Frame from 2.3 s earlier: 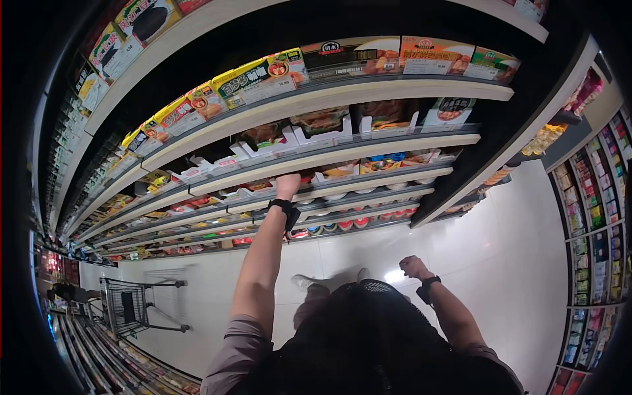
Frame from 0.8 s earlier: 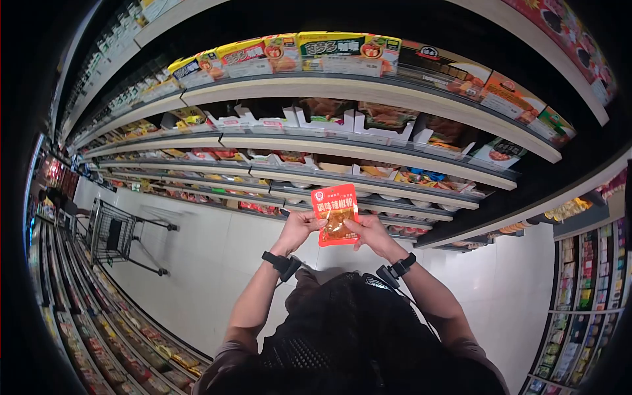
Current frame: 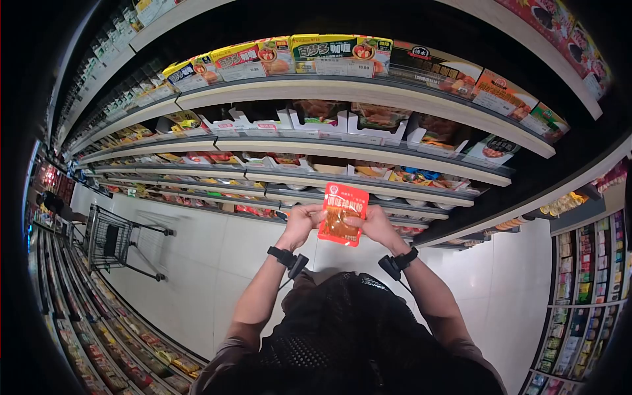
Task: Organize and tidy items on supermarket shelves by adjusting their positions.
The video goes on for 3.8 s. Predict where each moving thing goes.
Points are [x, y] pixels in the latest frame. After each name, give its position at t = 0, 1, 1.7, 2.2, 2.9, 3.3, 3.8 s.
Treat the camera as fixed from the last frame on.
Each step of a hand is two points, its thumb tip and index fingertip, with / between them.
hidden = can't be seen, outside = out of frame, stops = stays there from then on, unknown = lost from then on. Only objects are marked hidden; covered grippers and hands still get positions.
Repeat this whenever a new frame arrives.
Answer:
red chili powder packet: [343, 213] [332, 169] [332, 169] [338, 166] [324, 170] [326, 171] [329, 171]
left hand: [325, 212]/[328, 207] [281, 242]/[286, 241] [289, 239]/[293, 238] [312, 172]/[314, 158] [305, 170]/[316, 165] stops
right hand: [347, 219]/[345, 213] [337, 166]/[339, 168] [338, 160]/[341, 156] [333, 161]/[336, 154] [328, 151]/[333, 145] [332, 154]/[334, 149] [341, 158]/[344, 154]

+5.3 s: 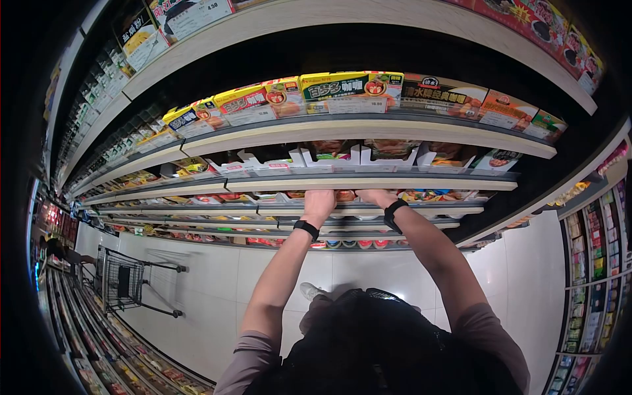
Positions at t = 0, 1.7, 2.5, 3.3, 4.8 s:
left hand: [332, 193]/[329, 174] [296, 335]/[288, 329] [259, 307]/[261, 302] [291, 351]/[291, 348] [447, 204]/[438, 170]
right hand: [350, 187]/[354, 182] [407, 306]/[408, 301] [331, 321]/[333, 319] [389, 363]/[388, 365] [473, 207]/[478, 186]

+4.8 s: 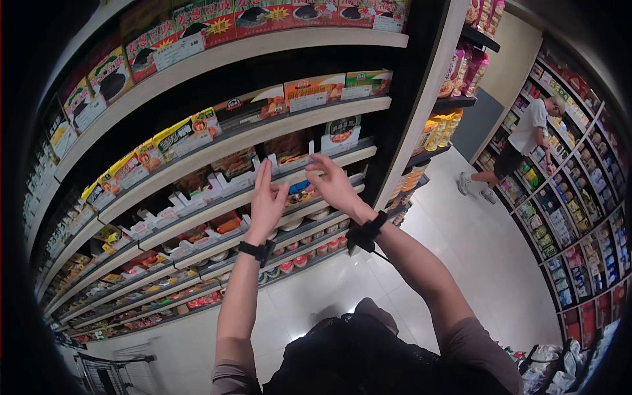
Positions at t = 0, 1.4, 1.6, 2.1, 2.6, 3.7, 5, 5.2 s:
orange and cream marinade packets: [289, 149] [298, 147] [296, 148] [296, 147] [294, 146] [303, 150] [304, 146] [304, 144]
left hand: [287, 185]/[270, 163] [283, 155]/[279, 155] [281, 154]/[276, 155] [282, 155]/[279, 156] [287, 156]/[282, 157] [297, 150]/[293, 154] [299, 147]/[291, 150] [298, 142]/[293, 141]
right hand: [311, 177]/[314, 161] [310, 150]/[317, 154] [308, 150]/[317, 158] [310, 150]/[319, 158] [312, 152]/[318, 159] [311, 148]/[313, 149] [314, 148]/[315, 150] [314, 145]/[318, 142]

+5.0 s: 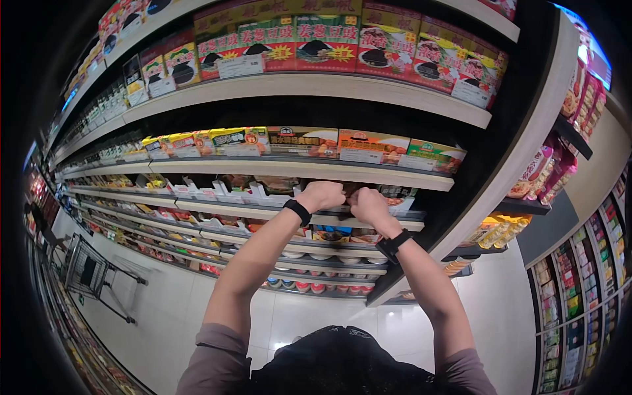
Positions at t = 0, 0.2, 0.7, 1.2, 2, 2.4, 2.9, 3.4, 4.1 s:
left hand: [340, 195]/[335, 194] [341, 190]/[340, 186] [334, 188]/[336, 181] [325, 203]/[339, 184] [323, 200]/[309, 183] [319, 195]/[311, 194] [325, 197]/[318, 195] [324, 197]/[319, 194] [348, 158]/[344, 153]
right hand: [356, 202]/[357, 203] [355, 200]/[361, 198] [362, 198]/[369, 195] [359, 193]/[363, 200] [404, 210]/[412, 199] [406, 206]/[410, 201] [407, 208]/[408, 205] [405, 210]/[407, 206] [405, 214]/[414, 200]

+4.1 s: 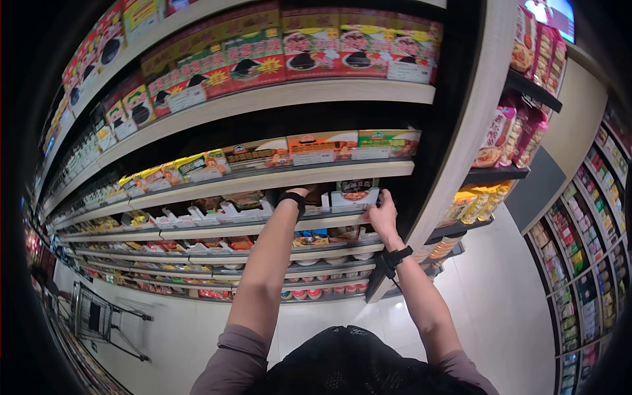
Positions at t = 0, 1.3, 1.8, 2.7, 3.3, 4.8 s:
orange and cream marinade packets: [312, 196] [304, 195] [300, 196] [303, 194] [303, 196] [321, 236]
left hand: [308, 162]/[303, 157] [299, 157]/[296, 155] [295, 160]/[293, 158] [295, 176]/[294, 175] [296, 199]/[293, 197] [303, 259]/[307, 256]
right hand: [373, 205]/[381, 190] [318, 203]/[314, 199] [311, 206]/[313, 206] [302, 217]/[303, 214] [316, 210]/[315, 207] [333, 242]/[330, 249]

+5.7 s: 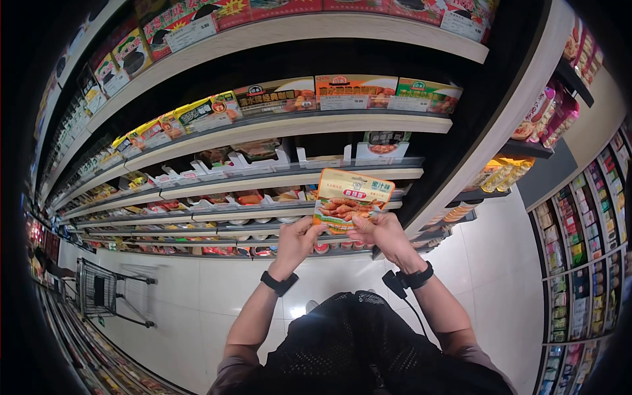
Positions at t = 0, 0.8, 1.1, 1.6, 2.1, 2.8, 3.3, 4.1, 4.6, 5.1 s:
orange and cream marinade packets: [351, 202] [351, 206] [351, 199] [346, 204] [324, 161] [314, 145] [319, 149] stops
left hand: [322, 227]/[322, 224] [317, 225]/[316, 229] [318, 222]/[316, 226] [317, 223]/[315, 223] [305, 166]/[304, 151] [296, 160]/[282, 144] [295, 148]/[289, 151] [305, 148]/[297, 146] [312, 171]/[290, 143] [289, 319]/[287, 318]
right hand: [356, 218]/[351, 222] [357, 221]/[351, 235] [359, 219]/[354, 228] [354, 221]/[353, 219] [352, 165]/[337, 153] [340, 146]/[334, 140] [336, 141]/[342, 142] [336, 139]/[342, 139] [336, 146]/[347, 137] [358, 303]/[362, 301]

